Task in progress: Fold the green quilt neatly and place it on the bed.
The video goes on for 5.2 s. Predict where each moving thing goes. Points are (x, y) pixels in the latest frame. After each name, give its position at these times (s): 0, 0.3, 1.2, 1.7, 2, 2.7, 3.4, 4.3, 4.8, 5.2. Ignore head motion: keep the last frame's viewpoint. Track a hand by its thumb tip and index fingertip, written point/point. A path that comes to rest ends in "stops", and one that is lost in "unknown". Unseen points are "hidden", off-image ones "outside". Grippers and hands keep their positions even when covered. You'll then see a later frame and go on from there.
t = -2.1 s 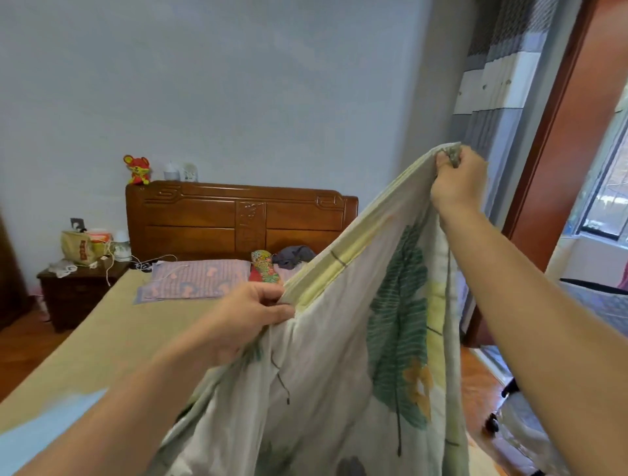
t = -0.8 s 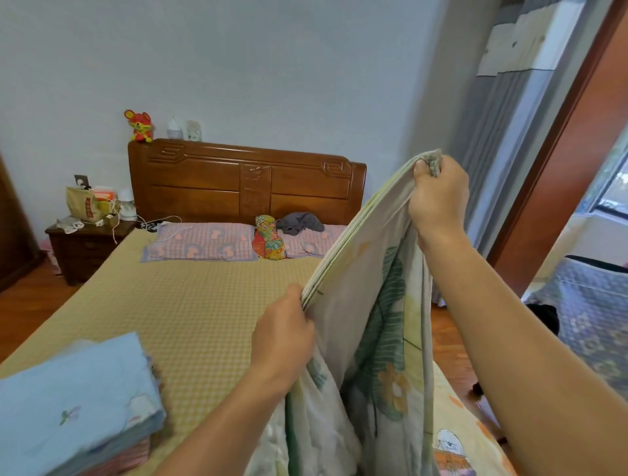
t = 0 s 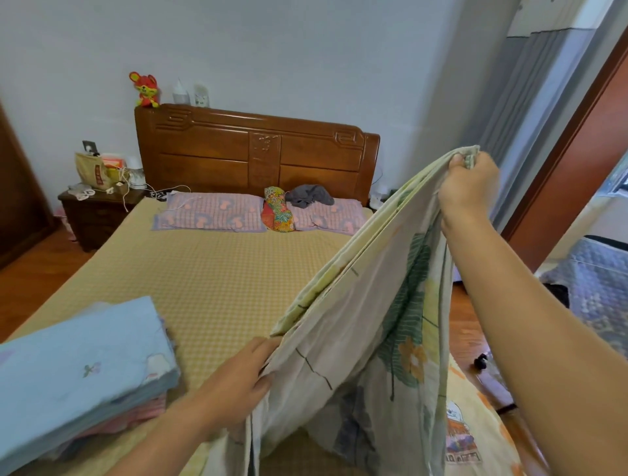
white quilt with green leaf print: (368, 324) (362, 324) (359, 321) (352, 317) (353, 318) (350, 324) (357, 334) (306, 401) (325, 369) (323, 352)
left hand: (280, 374)/(297, 347) (303, 373)/(307, 371) (291, 355)/(300, 353) (288, 347)/(296, 349) (293, 347)/(302, 310) (291, 358)/(300, 349) (334, 369)/(327, 372) (292, 353)/(301, 344) (286, 407)/(283, 394) (292, 393)/(274, 337)
right hand: (461, 157)/(453, 168) (432, 158)/(425, 165) (427, 149)/(423, 161) (420, 142)/(414, 152) (411, 143)/(405, 153) (414, 141)/(404, 150) (410, 139)/(404, 151) (288, 387)/(266, 329) (332, 277)/(345, 284) (330, 240)/(340, 245)

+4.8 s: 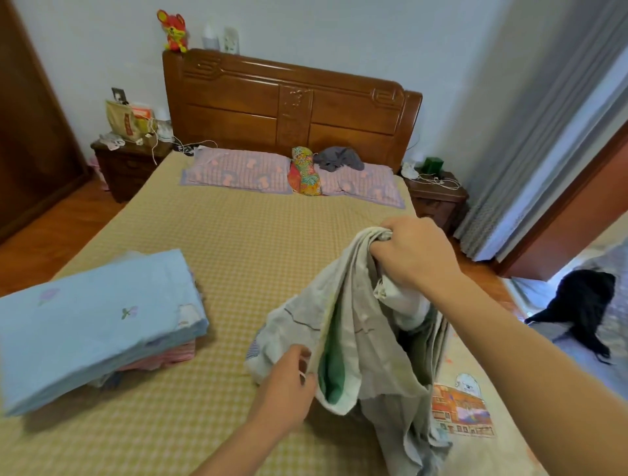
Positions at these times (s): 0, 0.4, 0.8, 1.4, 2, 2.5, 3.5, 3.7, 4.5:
white quilt with green leaf print: (363, 339) (362, 321) (358, 322) (370, 319) (368, 374) (338, 435) (351, 440) (349, 444) (354, 470)
left hand: (318, 370)/(315, 357) (324, 357)/(310, 302) (298, 361)/(309, 354) (347, 338)/(327, 334) (265, 375)/(272, 380) outside outside outside outside
right hand: (380, 244)/(393, 252) (379, 203)/(388, 210) (385, 200)/(394, 206) (386, 220)/(399, 228) (414, 333)/(408, 334) outside outside outside outside

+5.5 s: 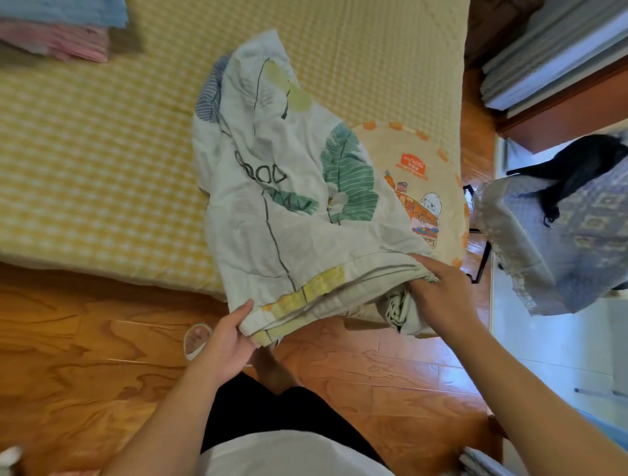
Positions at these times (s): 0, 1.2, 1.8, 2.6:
white quilt with green leaf print: (299, 206) (294, 219) (303, 243) hidden
left hand: (256, 303)/(271, 304) (83, 304)/(101, 285) (140, 364)/(153, 344) unknown
right hand: (408, 276)/(398, 255) (404, 334)/(384, 301) (376, 377)/(390, 372) unknown

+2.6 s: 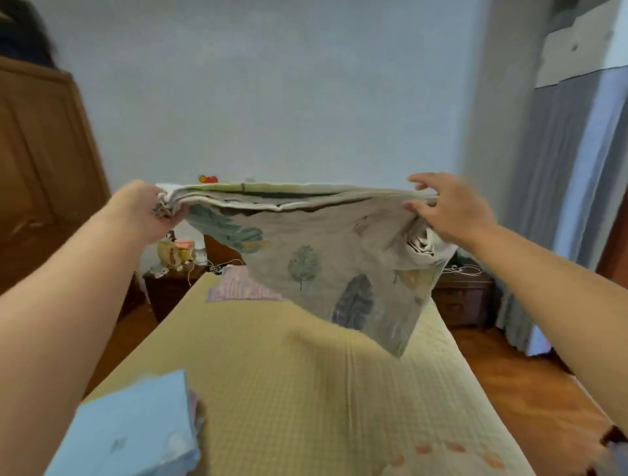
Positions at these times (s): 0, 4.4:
white quilt with green leaf print: (319, 250) outside
left hand: (154, 201)/(172, 192) outside
right hand: (410, 202)/(409, 185) outside

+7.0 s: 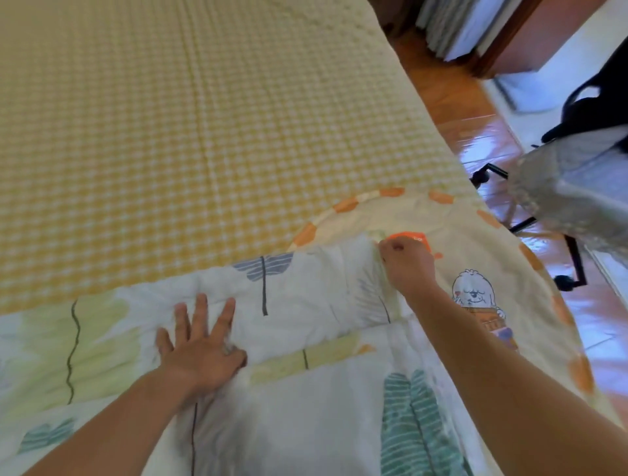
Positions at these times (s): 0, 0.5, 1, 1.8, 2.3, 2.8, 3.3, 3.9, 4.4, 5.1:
white quilt with green leaf print: (216, 388) (223, 378) (222, 383) (226, 378) (229, 375) (229, 376) (223, 388) (224, 389) (225, 392) (197, 448)
left hand: (244, 349)/(228, 298) (246, 349)/(228, 299) (247, 351)/(227, 301) (247, 348)/(228, 301) (247, 349)/(228, 300) (248, 348)/(228, 301) (248, 349)/(229, 301) (248, 350)/(229, 300) (249, 348)/(230, 299) (101, 401)/(108, 386)
right hand: (385, 243)/(382, 258) (376, 246)/(394, 261) (397, 264)/(408, 292) (383, 269)/(385, 278) (375, 287)/(360, 271) (410, 229)/(395, 223) (376, 241)/(401, 224) (368, 291)/(383, 291) (382, 313)/(396, 303) (356, 372)/(344, 339)

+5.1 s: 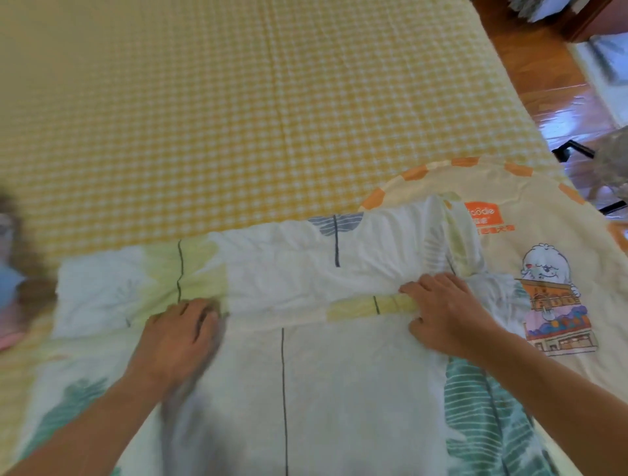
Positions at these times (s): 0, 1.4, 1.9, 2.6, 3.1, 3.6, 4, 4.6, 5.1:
white quilt with green leaf print: (285, 363) (261, 350) (224, 376) (237, 380) (258, 378) (266, 380) (259, 391) (235, 390) (244, 436)
left hand: (212, 316)/(211, 309) (227, 301)/(214, 270) (119, 382)/(103, 341) (37, 475)/outside outside/(230, 418) outside/(232, 431) (159, 339)/(146, 311) (83, 391)/(52, 368) (157, 437)/(187, 336)
right hand: (422, 324)/(410, 296) (369, 242)/(391, 217) (187, 341)/(202, 295) outside (549, 459)/(586, 468) (480, 356)/(502, 325) (249, 284)/(249, 249) (256, 444)/(264, 402) (305, 351)/(304, 333)

